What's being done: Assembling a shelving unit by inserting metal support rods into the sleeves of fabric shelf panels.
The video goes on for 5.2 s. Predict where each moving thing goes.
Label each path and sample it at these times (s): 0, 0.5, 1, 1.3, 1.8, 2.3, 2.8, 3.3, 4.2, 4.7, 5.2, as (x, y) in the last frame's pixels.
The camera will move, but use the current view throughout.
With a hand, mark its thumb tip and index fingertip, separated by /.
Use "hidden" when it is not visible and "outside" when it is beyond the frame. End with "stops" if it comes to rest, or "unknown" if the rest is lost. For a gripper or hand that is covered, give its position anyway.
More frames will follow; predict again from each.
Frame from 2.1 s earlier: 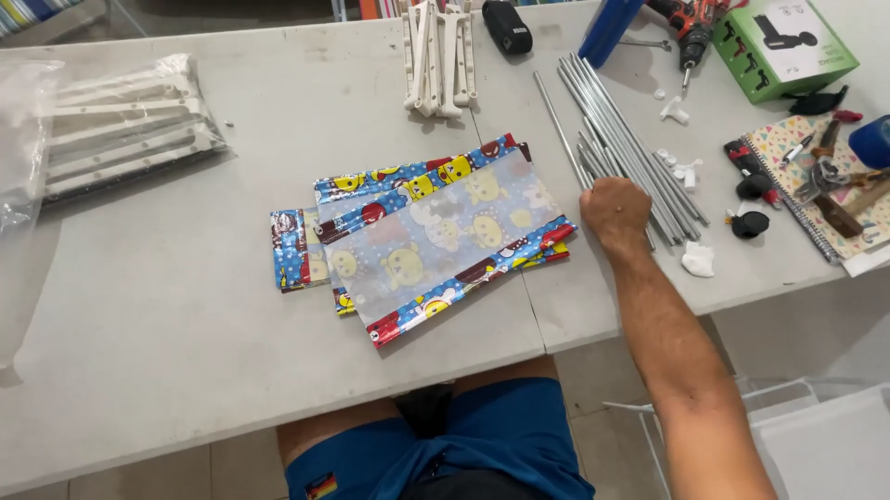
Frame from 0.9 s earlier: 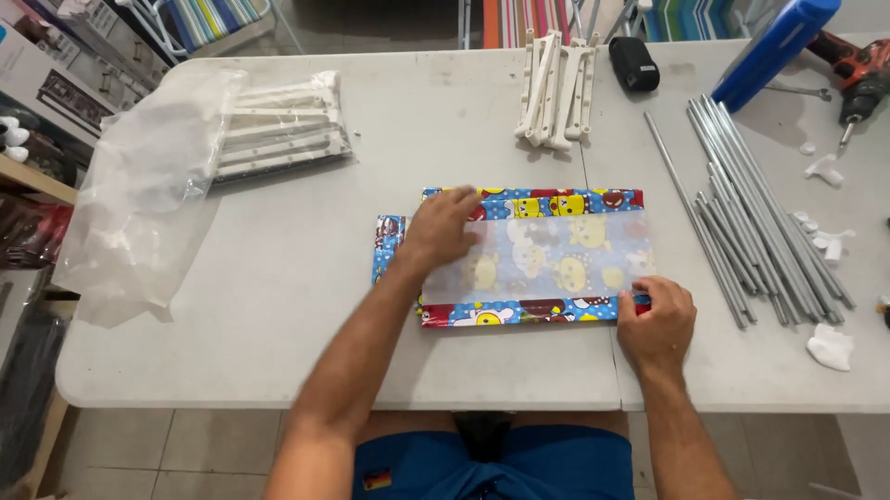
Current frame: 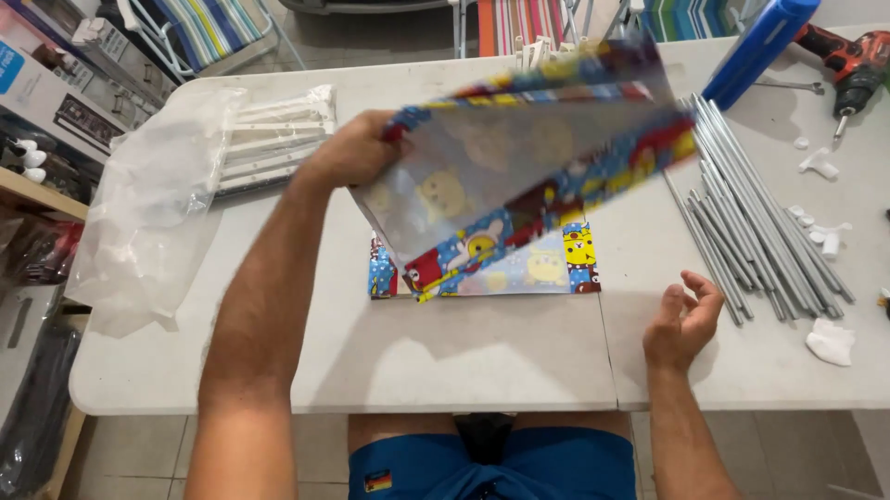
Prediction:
stack of large cartoon-print fabric panels: (515, 167) (410, 116) (425, 136) stops
small cartoon-print fabric panel: (526, 267) (526, 267) (526, 267) (526, 267) (515, 254) (457, 353) (432, 338) (439, 353) (447, 401) (469, 399) (457, 360)
short metal rod: hidden hidden hidden hidden hidden hidden hidden (681, 222) (571, 295) (578, 293) (568, 294)
short metal rod: hidden hidden hidden hidden hidden hidden hidden (701, 232) (584, 303) (593, 301) (593, 301)
left hand: (411, 156)/(420, 150) (382, 167)/(375, 160) (390, 180)/(379, 153) (443, 209)/(443, 182) (480, 286)/(486, 283) (420, 383)/(426, 382) (404, 383)/(408, 371) (439, 400)/(424, 385) (503, 358)/(524, 348) (512, 356)/(524, 351) (453, 294)/(479, 277)
right hand: (673, 287)/(689, 277) (658, 279)/(667, 273) (649, 278)/(660, 272) (629, 281)/(642, 277) (630, 282)/(638, 279) (720, 251)/(739, 240) (717, 238)/(728, 244) (693, 261)/(696, 248) (579, 330)/(575, 327) (585, 329)/(584, 325) (585, 321)/(575, 320)

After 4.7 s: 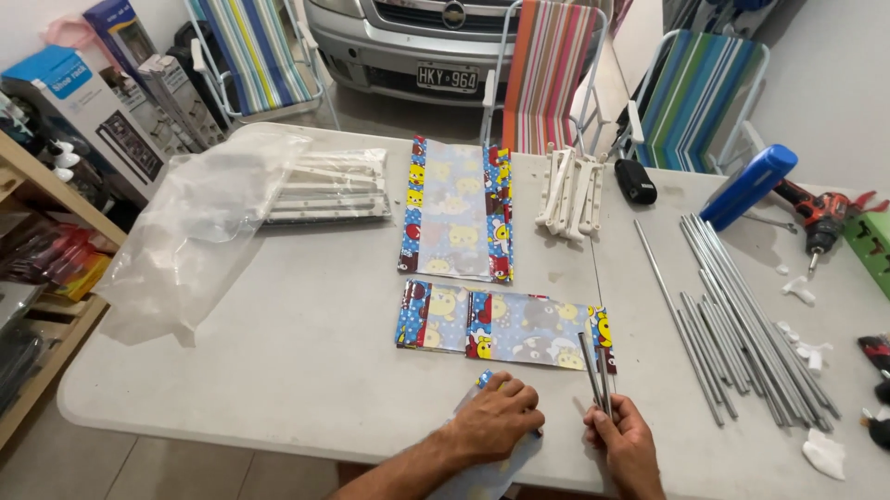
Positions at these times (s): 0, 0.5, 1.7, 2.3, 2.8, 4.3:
small cartoon-print fabric panel: (480, 465) (474, 421) (471, 431) (472, 431) (475, 432) (501, 433)
short metal rod: (590, 372) (580, 372) (523, 369) (522, 367) (526, 365) (566, 375)
short metal rod: (604, 382) (604, 382) (560, 366) (557, 369) (554, 368) (605, 370)
left hand: (528, 424)/(538, 422) (476, 354)/(503, 341) (478, 349)/(493, 356) (481, 351)/(494, 356) (482, 353)/(494, 354) (518, 366)/(539, 333)
right hand: (596, 409)/(593, 405) (595, 400)/(585, 398) (555, 378)/(547, 374) (555, 378)/(547, 374) (560, 376)/(553, 374) (606, 383)/(606, 384)

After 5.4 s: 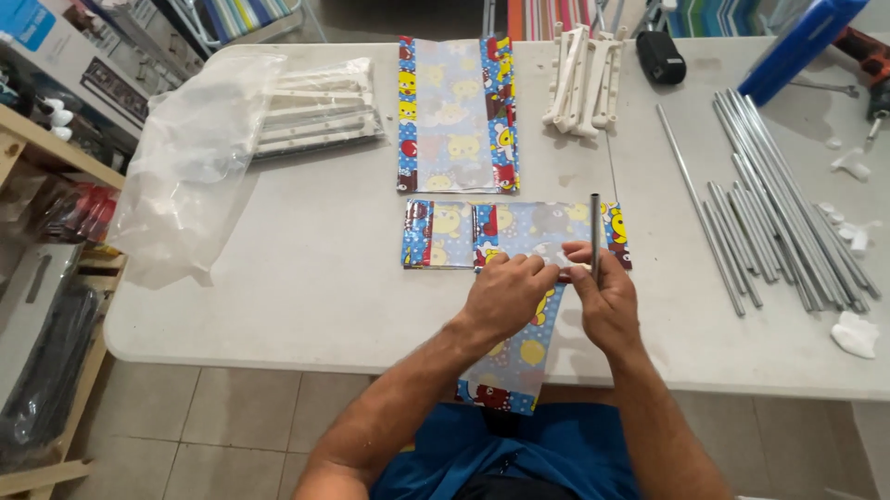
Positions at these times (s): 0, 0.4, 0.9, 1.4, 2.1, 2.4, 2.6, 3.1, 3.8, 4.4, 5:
small cartoon-print fabric panel: (512, 347) (495, 299) (494, 280) (495, 282) (492, 285) (493, 283) (495, 285) (498, 284) (520, 296) (401, 204) (314, 264)
short metal rod: (556, 272) (503, 225) (521, 213) (521, 213) (521, 213) (521, 213) (521, 213) (521, 213) (521, 213) (441, 257) (325, 206)
short metal rod: (595, 239) (604, 262) (575, 289) (574, 384) (566, 387) (567, 360) (567, 360) (564, 360) (515, 359) (364, 124) (317, 328)
left hand: (550, 276)/(551, 276) (509, 231)/(519, 224) (526, 362)/(522, 351) (519, 364)/(516, 362) (520, 362)/(513, 361) (521, 361)/(515, 359) (512, 358)/(515, 353) (519, 350)/(525, 354) (561, 366)/(563, 362) (377, 128)/(371, 114) (345, 326)/(348, 315)
right hand: (575, 264)/(571, 259) (593, 283)/(586, 285) (589, 309)/(573, 304) (593, 406)/(580, 400) (585, 405)/(572, 397) (594, 362)/(577, 358) (593, 364)/(577, 362) (584, 365)/(577, 355) (581, 318)/(557, 315) (597, 322)/(586, 318) (584, 321)/(577, 321)

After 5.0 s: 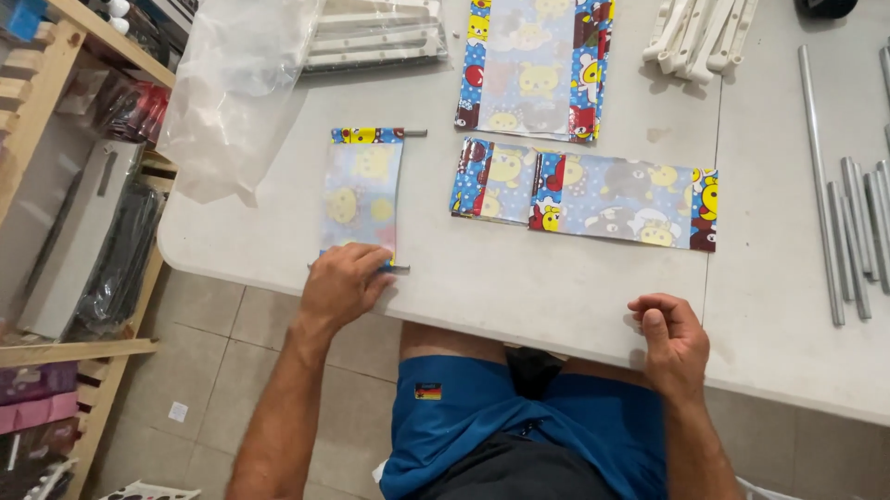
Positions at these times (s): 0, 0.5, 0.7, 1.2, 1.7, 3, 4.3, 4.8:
small cartoon-print fabric panel: (623, 201) (623, 201) (628, 206) (631, 202) (602, 272) (588, 292) (571, 332) (571, 332)
short metal rod: hidden hidden hidden hidden hidden (743, 280) (648, 284) (649, 283)
short metal rod: hidden hidden hidden hidden hidden (764, 306) (684, 295) (684, 298)
left hand: (387, 268)/(391, 258) (598, 258)/(609, 237) (631, 252)/(640, 231) (629, 226)/(618, 229) (651, 283)/(616, 284) (663, 263)/(674, 247) (610, 301)/(606, 263) (611, 300)/(607, 262)
right hand: (650, 306)/(640, 303) (642, 304)/(636, 300) (671, 309)/(674, 303) (848, 260)/(857, 255) (828, 258)/(846, 257) (748, 318)/(743, 312) (694, 299)/(682, 294) (698, 301)/(684, 294)

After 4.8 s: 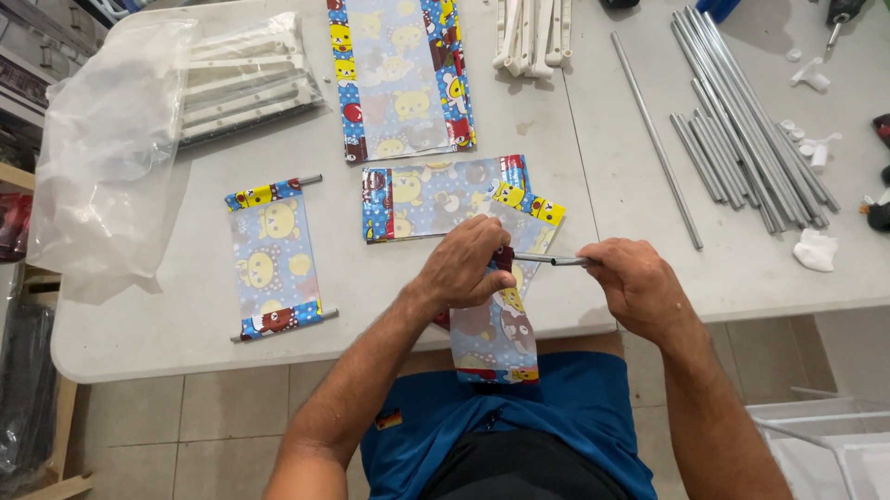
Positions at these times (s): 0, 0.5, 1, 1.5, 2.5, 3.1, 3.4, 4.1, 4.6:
small cartoon-print fabric panel: (494, 322) (493, 318) (505, 316) (505, 316) (505, 316) (499, 304) (501, 304) (469, 252) (468, 243)
short metal rod: (545, 258) (554, 255) (574, 251) (563, 263) (565, 256) (563, 258) (547, 245) (484, 179) (484, 179)
short metal rod: (576, 262) (584, 260) (612, 257) (599, 265) (595, 259) (575, 269) (587, 231) (582, 293) (546, 330)
left hand: (515, 283)/(507, 250) (513, 263)/(515, 254) (509, 257)/(518, 253) (514, 265)/(521, 259) (527, 265)/(530, 260) (548, 260)/(551, 252) (564, 247)/(560, 246) (497, 334)/(500, 314) (498, 321)/(491, 319)
right hand: (587, 262)/(574, 259) (601, 254)/(591, 250) (616, 252)/(605, 249) (606, 263)/(596, 259) (616, 254)/(602, 246) (579, 259)/(577, 263) (575, 232)/(577, 239) (579, 299)/(569, 294) (553, 336)/(539, 322)

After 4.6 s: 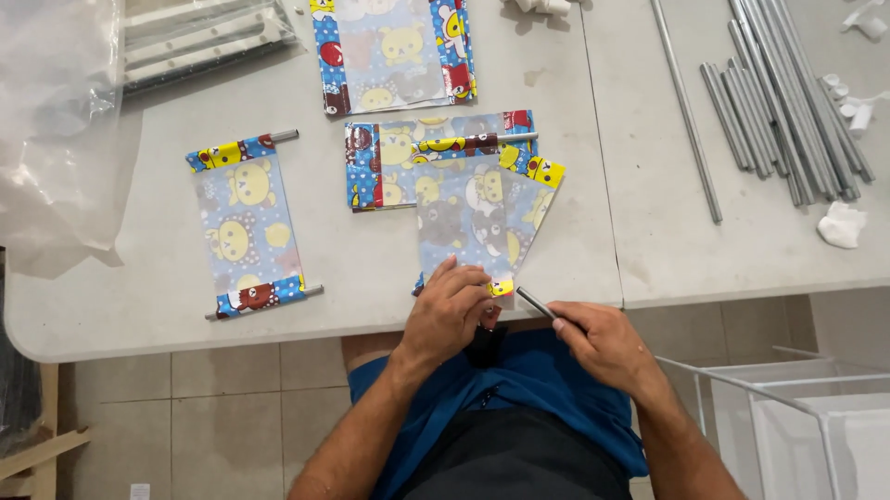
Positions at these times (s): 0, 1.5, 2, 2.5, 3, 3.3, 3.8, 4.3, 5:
small cartoon-print fabric panel: (466, 215) (466, 216) (469, 218) (473, 224) (471, 220) (474, 220) (470, 222) (438, 158) (230, 233)
short metal rod: (480, 140) (480, 140) (480, 140) (480, 140) (480, 140) (480, 140) (485, 143) (484, 171) (306, 153)
short metal rod: (548, 311) (538, 302) (542, 288) (532, 289) (530, 284) (493, 294) (491, 298) (433, 135) (262, 298)
left hand: (497, 301)/(489, 298) (497, 299)/(499, 290) (505, 293)/(502, 286) (526, 292)/(514, 283) (505, 298)/(500, 282) (510, 294)/(511, 285) (509, 295)/(510, 287) (416, 144)/(415, 150) (272, 301)/(264, 271)
right hand: (555, 318)/(541, 302) (553, 308)/(538, 298) (556, 289)/(548, 283) (545, 289)/(538, 281) (556, 291)/(561, 281) (539, 241)/(551, 207) (538, 159)/(553, 125) (556, 164)/(563, 143) (546, 170)/(552, 151)

